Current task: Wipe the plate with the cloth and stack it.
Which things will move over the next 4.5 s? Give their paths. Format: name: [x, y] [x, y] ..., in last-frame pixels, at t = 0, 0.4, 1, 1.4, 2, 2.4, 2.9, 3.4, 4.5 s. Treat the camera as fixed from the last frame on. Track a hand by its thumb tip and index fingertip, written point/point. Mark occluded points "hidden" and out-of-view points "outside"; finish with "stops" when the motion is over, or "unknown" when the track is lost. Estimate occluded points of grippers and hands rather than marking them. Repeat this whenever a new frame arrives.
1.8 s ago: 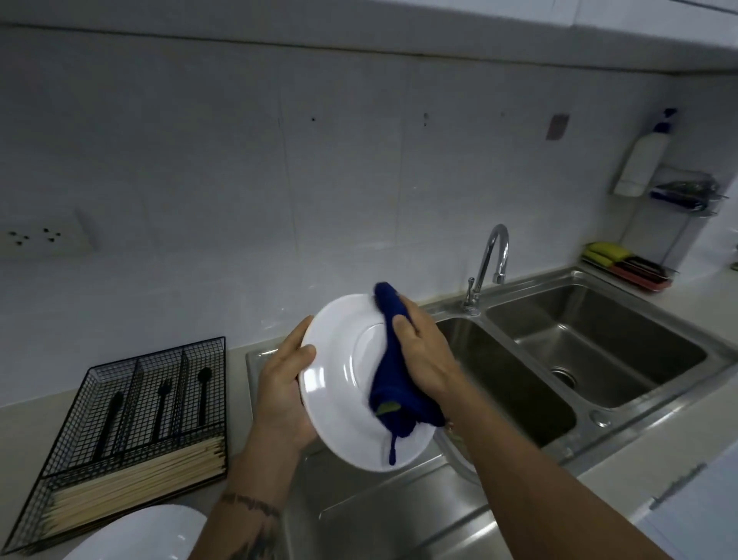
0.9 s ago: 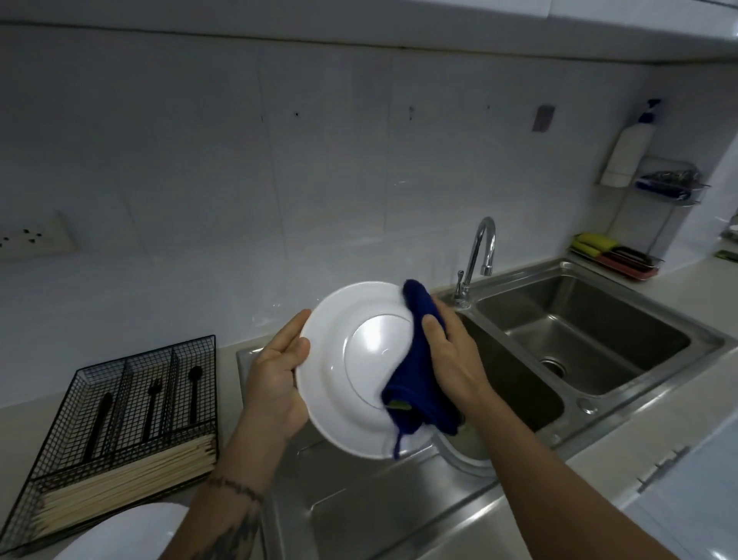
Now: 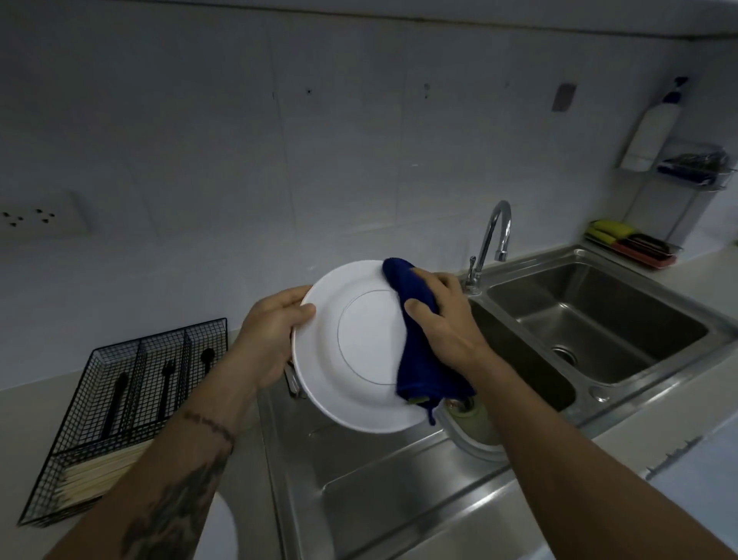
white plate: [371, 345] [375, 331] [362, 317] [368, 323] [335, 345] [359, 362] [308, 416] [152, 554] outside
blue cloth: [420, 344] [416, 324] [412, 337] [431, 333] [420, 371] [389, 354] [301, 405] [264, 473] [324, 457]
left hand: [310, 311]/[322, 290] [317, 301]/[319, 270] [302, 309]/[299, 277] [303, 315]/[302, 282] [280, 316]/[278, 305] [311, 346]/[308, 314] [237, 416]/[221, 379] outside/[35, 538] outside
right hand: [409, 299]/[409, 267] [411, 291]/[413, 254] [410, 292]/[419, 263] [431, 292]/[438, 261] [415, 365]/[392, 343] [394, 350]/[387, 320] [299, 438]/[276, 387] [226, 478]/[196, 474] [277, 444]/[275, 452]

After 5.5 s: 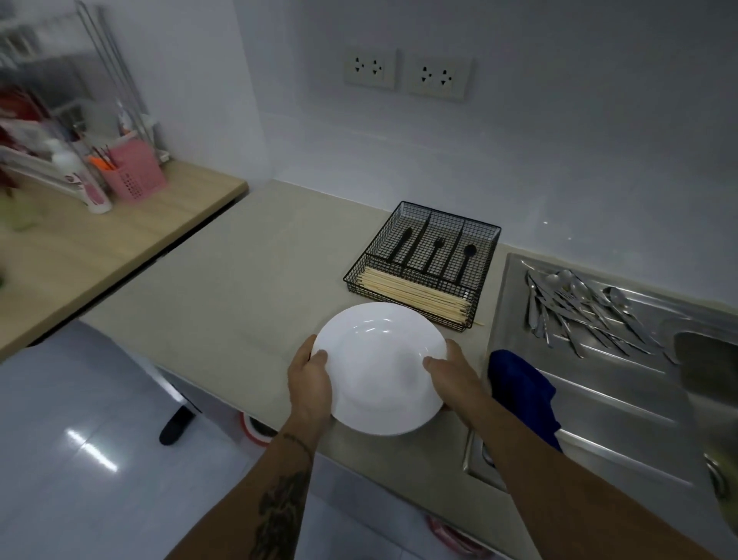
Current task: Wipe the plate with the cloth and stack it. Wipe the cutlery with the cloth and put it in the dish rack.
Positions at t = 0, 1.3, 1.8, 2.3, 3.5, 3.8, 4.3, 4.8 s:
white plate: [379, 367] [298, 244] [322, 241] [332, 230] [314, 212] stops
blue cloth: [522, 393] [522, 393] [522, 393] [522, 393] [522, 393] [509, 415] [549, 399] [566, 397]
left hand: [322, 355]/[327, 336] [238, 203]/[246, 193] [276, 200]/[283, 191] [289, 194]/[295, 181] [372, 244]/[383, 235] [459, 311]/[472, 300] [501, 334]/[516, 324] [528, 311]/[547, 301]
right hand: [426, 359]/[437, 340] [313, 226]/[321, 219] [333, 217]/[344, 216] [341, 206]/[346, 206] [433, 291]/[439, 285] [524, 384]/[530, 365] [534, 403]/[575, 374] [559, 393]/[586, 360]

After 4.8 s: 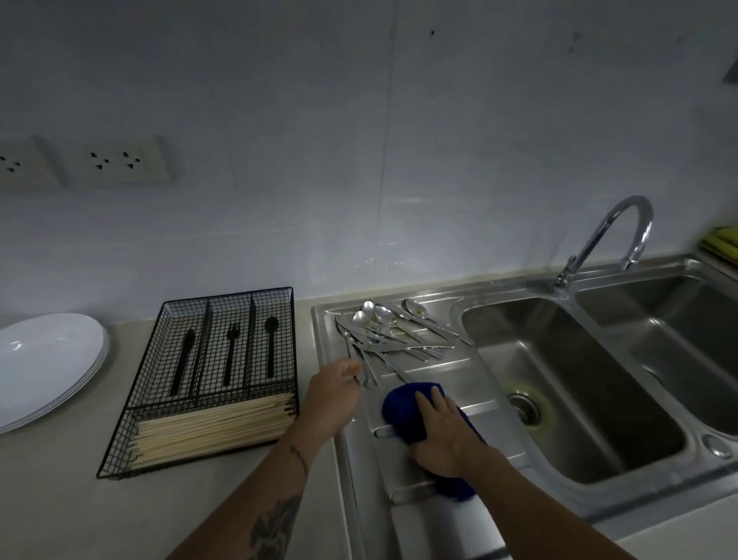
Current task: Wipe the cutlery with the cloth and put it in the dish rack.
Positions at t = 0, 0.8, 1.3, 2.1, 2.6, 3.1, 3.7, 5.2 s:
blue cloth: [420, 427] [431, 402] [429, 401] [447, 368] [432, 360] [443, 362] [428, 346] [433, 391]
metal spoon: hidden hidden hidden [384, 345] [393, 348] [395, 347] [393, 344] [429, 315]
left hand: [349, 380]/[362, 357] [381, 307]/[381, 309] [378, 311]/[376, 305] [360, 344]/[361, 337] [354, 354]/[360, 342] [356, 334]/[362, 325] [362, 338]/[366, 334] [422, 333]/[424, 346]
right hand: [411, 444]/[417, 390] [428, 401]/[426, 373] [428, 404]/[425, 372] [455, 369]/[443, 331] [439, 370]/[428, 334] [449, 349]/[442, 325] [444, 370]/[424, 330] [440, 377]/[425, 364]

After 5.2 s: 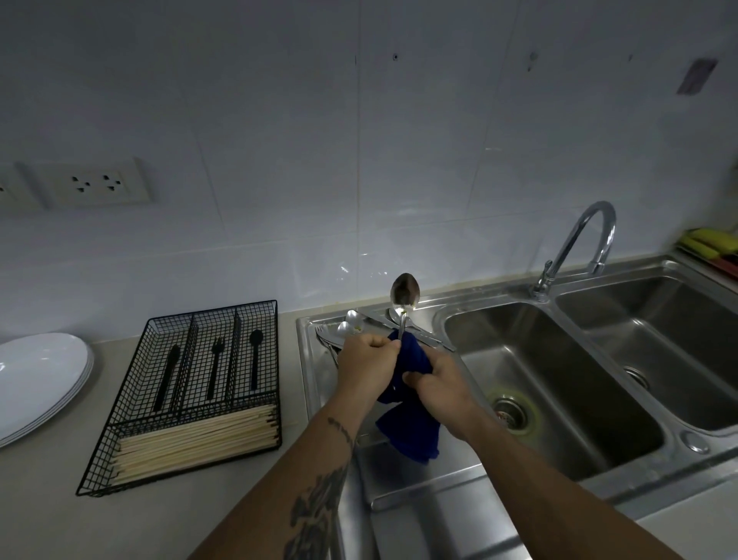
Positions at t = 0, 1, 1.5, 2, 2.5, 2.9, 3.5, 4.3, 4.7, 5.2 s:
blue cloth: [409, 398] [408, 346] [442, 377] [398, 351] [413, 351] [435, 348] [406, 355] [393, 349] [363, 347] [363, 363]
metal spoon: [402, 323] [394, 343] [390, 353] [391, 353] [392, 352] [387, 354] [377, 356] [364, 359] [263, 337] [256, 346]
left hand: [396, 341]/[398, 354] [372, 339]/[381, 352] [384, 353]/[384, 357] [371, 343]/[371, 349] [387, 343]/[386, 346] [365, 340]/[365, 355] [369, 347]/[382, 362] [358, 363]/[364, 368] [257, 350]/[266, 361] [253, 356]/[257, 362]
right hand: [414, 384]/[400, 372] [427, 363]/[407, 321] [442, 358]/[425, 329] [409, 381]/[408, 322] [425, 376]/[420, 334] [449, 366]/[441, 324] [427, 391]/[409, 348] [410, 363]/[397, 326] [375, 342]/[360, 313] [373, 358]/[356, 333]

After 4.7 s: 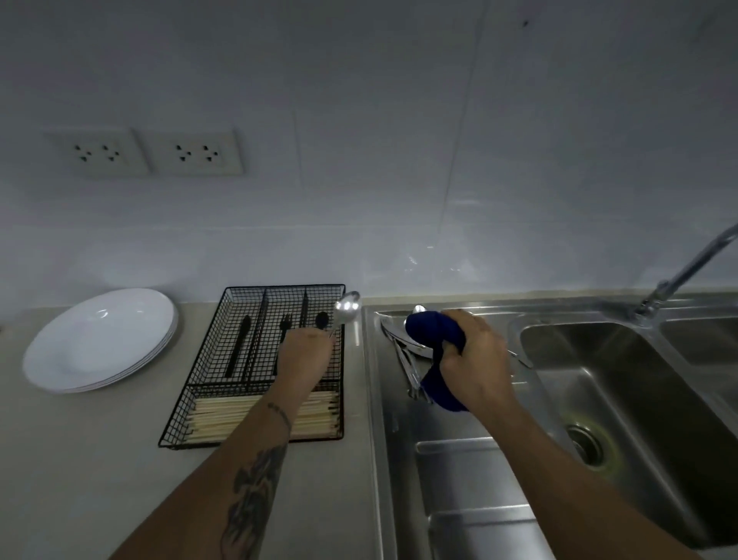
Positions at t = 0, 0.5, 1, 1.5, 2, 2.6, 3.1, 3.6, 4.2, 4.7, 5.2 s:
blue cloth: [438, 352] [433, 367] [500, 379] [539, 360] [541, 355] [546, 367] [518, 444] [517, 450] [500, 406] [508, 403] [521, 415]
metal spoon: [331, 322] [321, 329] stops
metal spoon: [482, 328] [482, 328] [482, 328] [482, 328] [492, 333] [481, 372] [477, 446] [471, 445] [482, 413] [474, 401] [482, 399]
left hand: [327, 337]/[334, 349] [319, 340]/[323, 347] [409, 332]/[420, 328] [460, 309]/[460, 316] [462, 312]/[458, 315] [445, 327]/[444, 335] [441, 385]/[443, 398] [466, 446]/[454, 444] [454, 414]/[467, 417] [453, 402]/[464, 402] [457, 388]/[465, 393]
right hand: [452, 349]/[439, 315] [444, 364]/[428, 334] [512, 374]/[494, 340] [547, 353]/[535, 330] [553, 350]/[540, 326] [553, 357]/[541, 331] [523, 429]/[508, 398] [529, 436]/[516, 402] [524, 448]/[506, 398] [531, 440]/[512, 391] [542, 433]/[529, 385]

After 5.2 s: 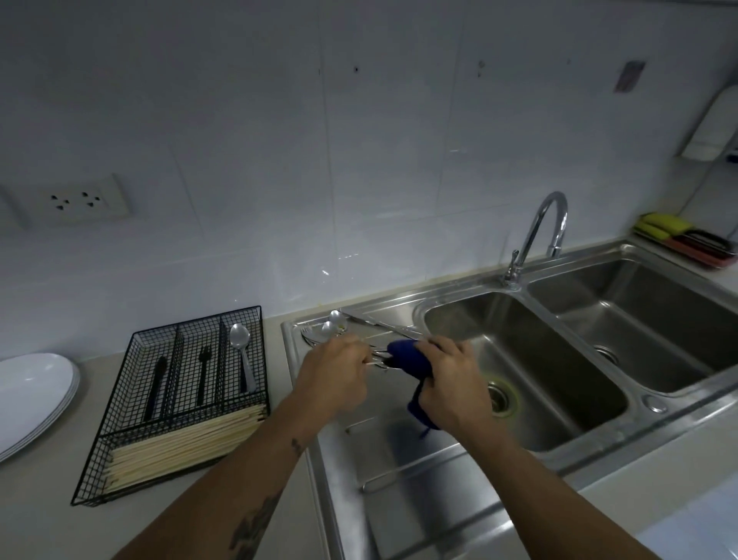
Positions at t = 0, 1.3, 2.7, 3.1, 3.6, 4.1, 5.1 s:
blue cloth: [415, 372] [420, 375] [401, 360] [415, 363] [419, 352] [394, 350] [341, 368]
metal spoon: [375, 361] [385, 361] [367, 355] [376, 355] [384, 347] [359, 351] [241, 325]
left hand: [359, 361]/[367, 365] [374, 366]/[379, 371] [342, 360]/[344, 334] [354, 364]/[363, 346] [366, 344]/[373, 346] [353, 341]/[359, 343] [222, 347]/[229, 343]
right hand: [433, 381]/[418, 346] [430, 366]/[417, 334] [416, 400]/[402, 352] [425, 376]/[414, 339] [427, 360]/[421, 326] [403, 380]/[384, 332] [353, 359]/[325, 327]

